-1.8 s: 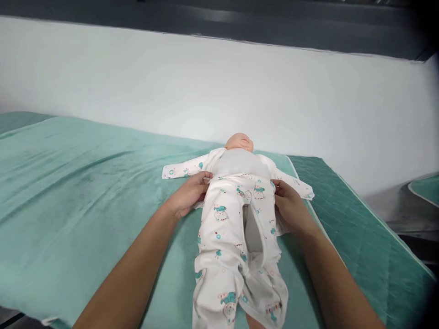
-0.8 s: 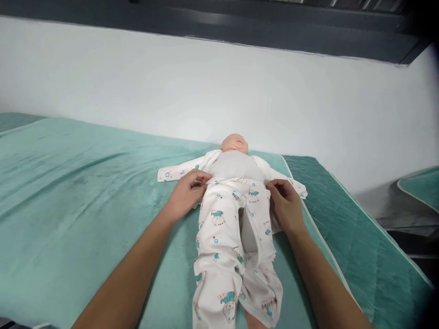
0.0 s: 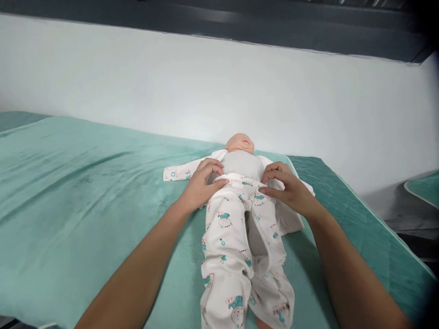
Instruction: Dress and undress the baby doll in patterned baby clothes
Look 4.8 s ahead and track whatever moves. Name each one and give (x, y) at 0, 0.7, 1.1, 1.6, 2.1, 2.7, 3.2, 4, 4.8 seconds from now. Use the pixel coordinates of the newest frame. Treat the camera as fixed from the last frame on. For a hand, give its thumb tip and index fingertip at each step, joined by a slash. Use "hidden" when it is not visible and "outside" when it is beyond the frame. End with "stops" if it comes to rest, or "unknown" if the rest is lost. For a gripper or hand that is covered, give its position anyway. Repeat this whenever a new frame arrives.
white patterned baby pants: (240, 243) (238, 228) (239, 223) (241, 219) (243, 221) (243, 217) (243, 220) (247, 234) (248, 240)
left hand: (227, 180)/(223, 179) (226, 162)/(221, 166) (227, 163)/(227, 167) (224, 152)/(222, 158) (225, 156)/(227, 153) (215, 178)/(219, 167) (212, 227)/(220, 219) (214, 315)/(217, 301) (201, 261)/(213, 249)
right hand: (259, 190)/(262, 186) (257, 164)/(259, 167) (255, 168)/(261, 175) (254, 155)/(255, 161) (251, 154)/(254, 158) (270, 176)/(264, 168) (287, 272)/(283, 254) outside (295, 267)/(283, 257)

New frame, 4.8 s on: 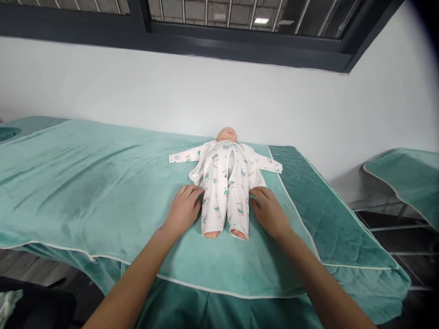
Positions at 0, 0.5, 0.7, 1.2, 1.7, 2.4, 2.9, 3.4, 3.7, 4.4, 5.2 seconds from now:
white patterned baby pants: (227, 188) (227, 188) (227, 188) (227, 188) (224, 172) (224, 173) (225, 181) (225, 181) (225, 181) (225, 181) (229, 181)
white patterned baby shirt: (254, 166) (254, 166) (254, 166) (254, 166) (254, 166) (254, 166) (254, 166) (244, 152) (242, 151) (193, 154) (193, 154)
left hand: (197, 202)/(205, 197) (204, 189)/(209, 186) (203, 189)/(207, 191) (201, 162)/(205, 162) (219, 141)/(217, 143) (217, 140)/(217, 143) (204, 153)/(208, 150) (201, 154)/(199, 160) (195, 146)/(193, 153) (205, 155)/(209, 157) unknown
right hand: (255, 202)/(249, 198) (252, 192)/(245, 193) (255, 196)/(248, 198) (255, 176)/(249, 177) (230, 140)/(234, 145) (230, 140)/(233, 145) (242, 149)/(242, 153) (252, 154)/(256, 158) (249, 154)/(252, 161) (243, 157)/(241, 157) (242, 166)/(238, 163)

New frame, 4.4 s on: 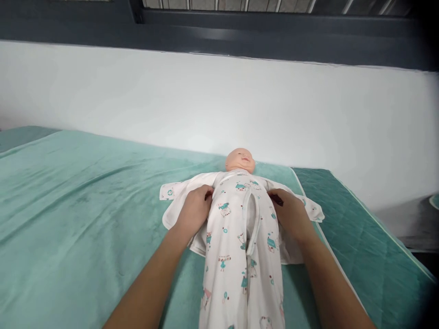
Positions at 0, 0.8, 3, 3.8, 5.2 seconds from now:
white patterned baby pants: (241, 247) (247, 244) (250, 242) (242, 246) (253, 255)
right hand: (268, 198)/(263, 197) (268, 220)/(261, 210) (265, 201)/(260, 197) (261, 206)/(257, 201) (265, 206)/(260, 204)

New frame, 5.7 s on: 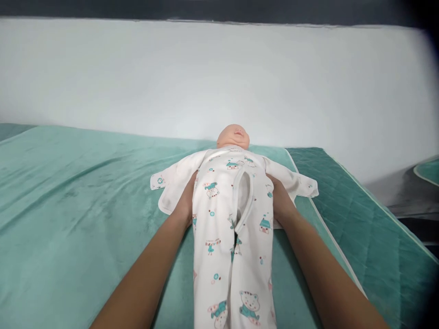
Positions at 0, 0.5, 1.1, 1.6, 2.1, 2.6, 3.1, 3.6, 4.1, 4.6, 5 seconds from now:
white patterned baby pants: (233, 230) (234, 226) (234, 228) (234, 218) (233, 216) (235, 228) (235, 228) (235, 245) (236, 231) (242, 269) (241, 249)

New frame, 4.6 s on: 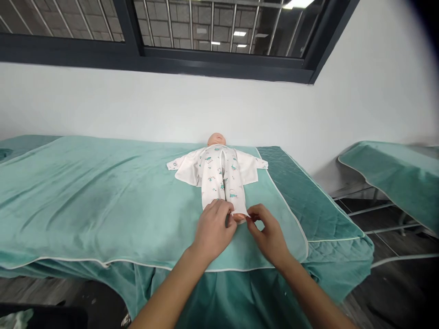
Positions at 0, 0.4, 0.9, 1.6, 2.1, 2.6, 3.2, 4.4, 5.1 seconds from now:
white patterned baby shirt: (193, 166) (193, 166) (193, 166) (193, 166) (193, 166) (224, 166) (223, 165) (219, 154) (223, 165)
left hand: (228, 216)/(232, 215) (198, 199)/(201, 193) (203, 184)/(208, 186) (209, 185)/(211, 184) (207, 191)/(208, 197) (197, 182)/(200, 186) (197, 181)/(200, 185) (225, 164)/(226, 165) (219, 137)/(221, 140)
right hand: (247, 218)/(246, 218) (257, 207)/(250, 202) (238, 186)/(233, 185) (246, 191)/(241, 191) (247, 192)/(242, 192) (259, 172)/(261, 173) (264, 168)/(264, 170) (221, 140)/(225, 147) (223, 137)/(223, 143)

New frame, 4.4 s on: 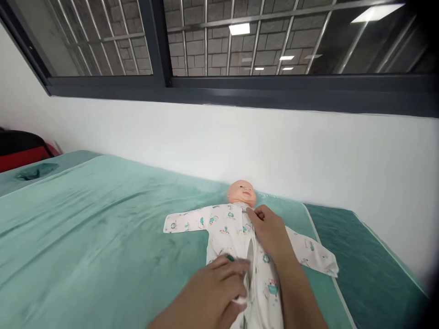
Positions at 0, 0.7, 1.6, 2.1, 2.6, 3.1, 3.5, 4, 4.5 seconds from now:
white patterned baby shirt: (241, 239) (247, 251) (241, 256) stops
left hand: (248, 304)/(252, 307) (246, 199)/(249, 204) (240, 203)/(245, 206) (242, 204)/(245, 208) (241, 204)/(244, 208) (242, 204)/(246, 206) (240, 206)/(250, 206) (236, 206)/(242, 211) (242, 223)/(241, 230)
right hand: (249, 205)/(255, 218) (254, 203)/(252, 209) (246, 208)/(246, 211) (251, 209)/(248, 209) (249, 207)/(247, 206) (243, 211)/(243, 206) (247, 212)/(246, 209) (251, 212)/(253, 221) (250, 233)/(256, 242)

